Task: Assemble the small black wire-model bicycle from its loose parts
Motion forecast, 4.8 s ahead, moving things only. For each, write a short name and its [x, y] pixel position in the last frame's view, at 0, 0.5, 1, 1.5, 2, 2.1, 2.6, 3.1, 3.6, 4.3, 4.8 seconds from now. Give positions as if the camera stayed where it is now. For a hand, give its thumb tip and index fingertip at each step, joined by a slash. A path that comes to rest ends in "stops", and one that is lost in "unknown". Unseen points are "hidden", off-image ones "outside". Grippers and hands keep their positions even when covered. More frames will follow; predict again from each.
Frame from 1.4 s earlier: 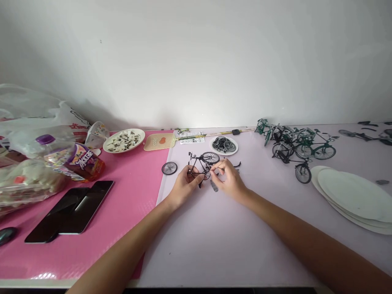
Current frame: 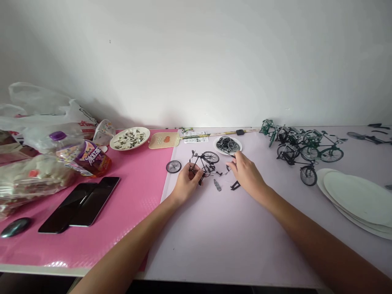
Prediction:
small metal bicycle crank part: [227, 168] [212, 177] [213, 175] [213, 172] [212, 174] [212, 174] [212, 174] [212, 174] [211, 175] [209, 179] [209, 180]
left hand: [205, 169]/[199, 172] [207, 173]/[203, 176] [210, 177]/[207, 178] [209, 173]/[203, 175] [209, 174]/[203, 176] [208, 173]/[203, 176] [210, 174]/[207, 173] [210, 172]/[212, 181] [212, 174]/[213, 177] [209, 172]/[207, 177] [211, 174]/[207, 178]
right hand: [227, 164]/[232, 165] [211, 177]/[227, 178] [213, 174]/[230, 178] [215, 170]/[229, 176] [216, 171]/[231, 177] [215, 172]/[230, 177] [215, 172]/[229, 178] [217, 174]/[226, 180] [216, 175]/[226, 180] [212, 180]/[223, 182] [209, 183]/[225, 184]

